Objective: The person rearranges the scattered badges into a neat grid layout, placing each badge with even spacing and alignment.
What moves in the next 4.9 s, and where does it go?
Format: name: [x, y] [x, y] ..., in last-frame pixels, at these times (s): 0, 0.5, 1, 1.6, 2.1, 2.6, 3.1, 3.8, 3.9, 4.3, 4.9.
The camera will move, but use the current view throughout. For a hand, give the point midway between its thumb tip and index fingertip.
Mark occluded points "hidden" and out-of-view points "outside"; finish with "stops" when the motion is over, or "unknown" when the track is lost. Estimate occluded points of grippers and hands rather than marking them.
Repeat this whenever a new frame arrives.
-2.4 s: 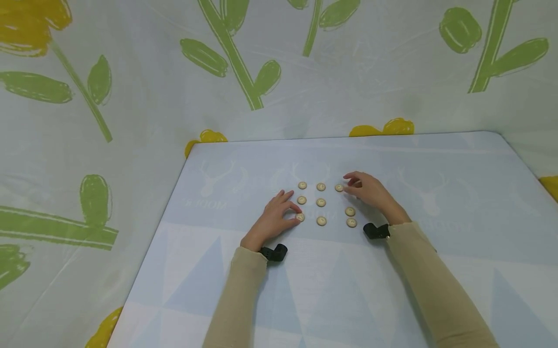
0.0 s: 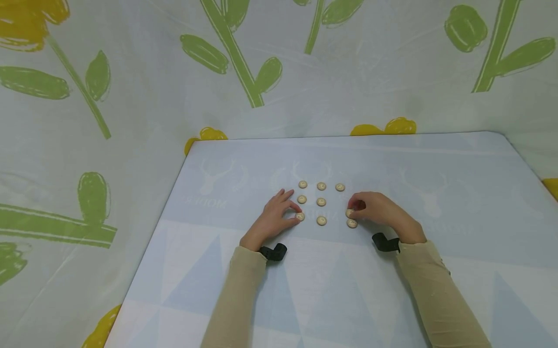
round gold badge: [350, 213] [351, 214] [351, 213] [348, 209] [343, 206] stops
right hand: [349, 215] [350, 214] [349, 213] [346, 209] [342, 205] stops

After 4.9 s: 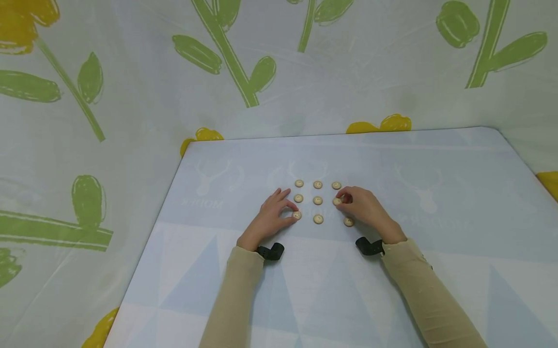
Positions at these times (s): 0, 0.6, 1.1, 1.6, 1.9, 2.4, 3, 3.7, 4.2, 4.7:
right hand: [336, 203] [337, 203] [336, 204] [337, 201] [339, 199] [346, 206] [350, 218] [349, 224] stops

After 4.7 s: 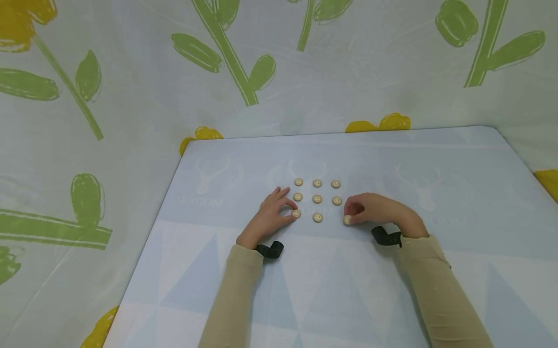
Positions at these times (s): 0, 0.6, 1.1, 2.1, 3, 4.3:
round gold badge: [347, 219] [344, 207] [339, 216] stops
right hand: [347, 220] [343, 208] [338, 216] stops

